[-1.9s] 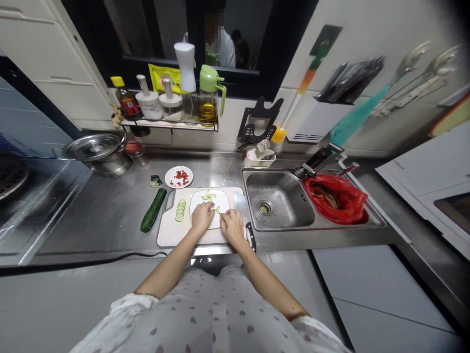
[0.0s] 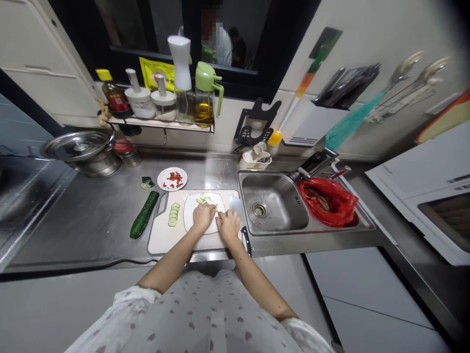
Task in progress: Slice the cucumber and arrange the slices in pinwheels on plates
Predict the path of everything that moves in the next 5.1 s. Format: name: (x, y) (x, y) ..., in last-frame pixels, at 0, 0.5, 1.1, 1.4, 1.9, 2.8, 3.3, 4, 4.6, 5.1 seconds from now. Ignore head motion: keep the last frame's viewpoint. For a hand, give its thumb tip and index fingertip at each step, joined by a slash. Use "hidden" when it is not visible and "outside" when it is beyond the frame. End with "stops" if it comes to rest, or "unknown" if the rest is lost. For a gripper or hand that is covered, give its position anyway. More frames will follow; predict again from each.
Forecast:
thin cucumber slice: (172, 223) (172, 223) (172, 223) (172, 223) (172, 223) (172, 223) (172, 221) (172, 221) (193, 221) (197, 224)
left hand: (215, 209)/(215, 207) (215, 209)/(215, 207) (215, 209)/(215, 206) (215, 209)/(216, 206) (215, 209)/(216, 206) (173, 224)/(169, 222) (173, 223)/(168, 223) (172, 221)/(170, 218) (192, 221)/(189, 216) (195, 220)/(197, 224)
right hand: (217, 216)/(218, 215) (217, 217)/(219, 214) (219, 217)/(220, 213) (219, 216)/(220, 213) (219, 217)/(220, 214) (225, 215)/(223, 213) (226, 215)/(224, 213) (223, 215)/(220, 212) (196, 216)/(194, 219) (200, 217)/(200, 220)

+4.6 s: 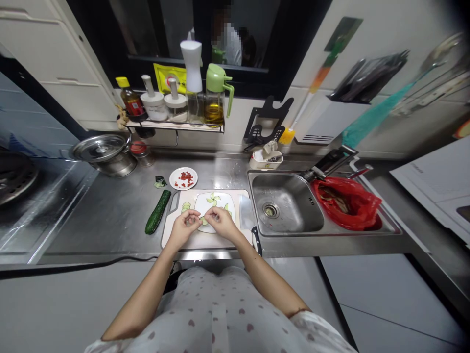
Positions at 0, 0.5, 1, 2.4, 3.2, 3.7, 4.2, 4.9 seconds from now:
thin cucumber slice: (203, 220) (208, 223) (207, 221) (221, 216) (225, 208) stops
left hand: (203, 220)/(199, 215) (206, 219)/(208, 223) (211, 223)/(206, 210) (221, 217)/(217, 211) (223, 213)/(222, 208) (223, 212)/(222, 209) (224, 211)/(225, 210) (225, 211)/(225, 211)
right hand: (206, 215)/(205, 218) (210, 216)/(211, 219) (213, 220)/(214, 220) (221, 215)/(224, 216) (230, 208)/(228, 209) stops

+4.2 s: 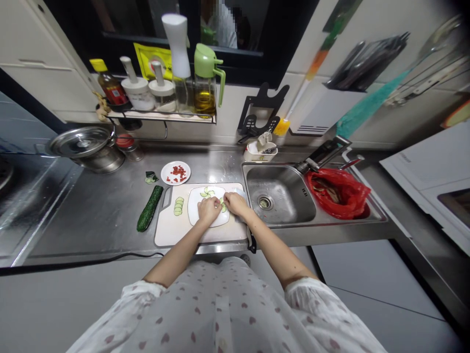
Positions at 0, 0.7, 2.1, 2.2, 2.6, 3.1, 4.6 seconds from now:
left hand: (219, 205)/(219, 204) (219, 205)/(220, 205) (219, 203)/(219, 205) (219, 204)/(219, 205) (217, 207)/(218, 208) (219, 214)/(222, 214) (220, 214)/(222, 214)

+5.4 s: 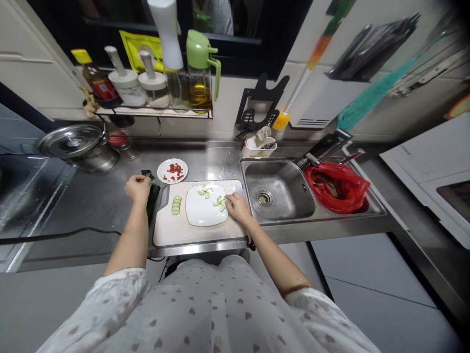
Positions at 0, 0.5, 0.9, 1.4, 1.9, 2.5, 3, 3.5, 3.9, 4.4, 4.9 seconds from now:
left hand: (148, 178)/(145, 177) (156, 181)/(154, 177) (209, 205)/(211, 203) (216, 209)/(221, 204) (215, 208)/(221, 204) (216, 207)/(221, 202) (215, 207)/(220, 203) (214, 207)/(220, 202) (215, 208)/(221, 204) (194, 221)/(196, 218) (174, 216)/(171, 212)
right hand: (227, 201)/(225, 197) (227, 201)/(223, 199) (222, 195)/(226, 193) (222, 195)/(225, 192) (224, 198)/(228, 196) (226, 197)/(229, 197) (227, 198)/(230, 199) (227, 200)/(230, 200) (227, 200)/(230, 200) (241, 205)/(240, 204) (234, 213)/(232, 213)

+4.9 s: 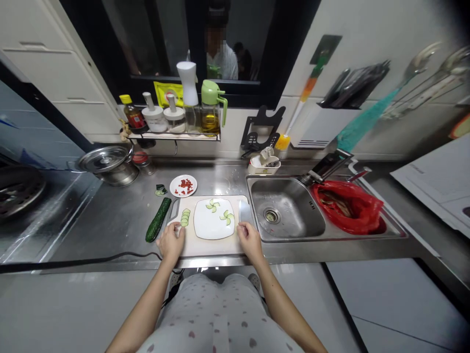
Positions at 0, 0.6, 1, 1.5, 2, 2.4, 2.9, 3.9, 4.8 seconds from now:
thin cucumber slice: (184, 223) (183, 224) (183, 222) (206, 223) (207, 222) (208, 217) (210, 216) (210, 227) (209, 230)
left hand: (182, 228)/(179, 224) (184, 225)/(179, 223) (182, 224)/(180, 223) (204, 222)/(201, 213) (206, 216)/(205, 216) (211, 220)/(206, 210) (212, 219)/(207, 208) (208, 228)/(210, 222) (209, 228)/(210, 225)
right hand: (239, 227)/(237, 226) (239, 232)/(237, 232) (237, 232)/(235, 232) (211, 219)/(207, 213) (212, 217)/(210, 220) (213, 220)/(212, 223) (215, 219)/(214, 222) (214, 230)/(213, 230) (213, 234)/(212, 233)

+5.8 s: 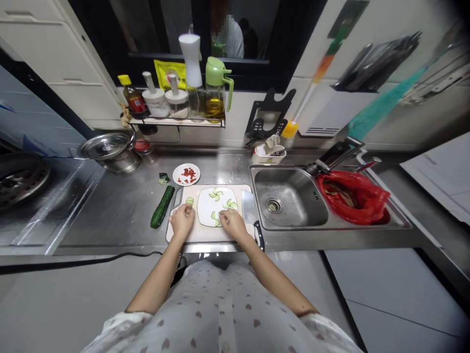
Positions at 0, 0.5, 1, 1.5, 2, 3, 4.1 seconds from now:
thin cucumber slice: (189, 204) (188, 205) (188, 204) (208, 205) (212, 205) (209, 204) (215, 211)
left hand: (192, 210)/(192, 208) (189, 207)/(184, 207) (191, 202)/(187, 202) (209, 205)/(204, 198) (208, 199)/(212, 205) (212, 206)/(206, 192) (211, 212)/(210, 208)
right hand: (221, 215)/(219, 215) (227, 217)/(223, 217) (226, 217)/(222, 217) (211, 202)/(209, 202) (215, 200)/(214, 202) (214, 204)/(215, 207) (217, 208)/(218, 208)

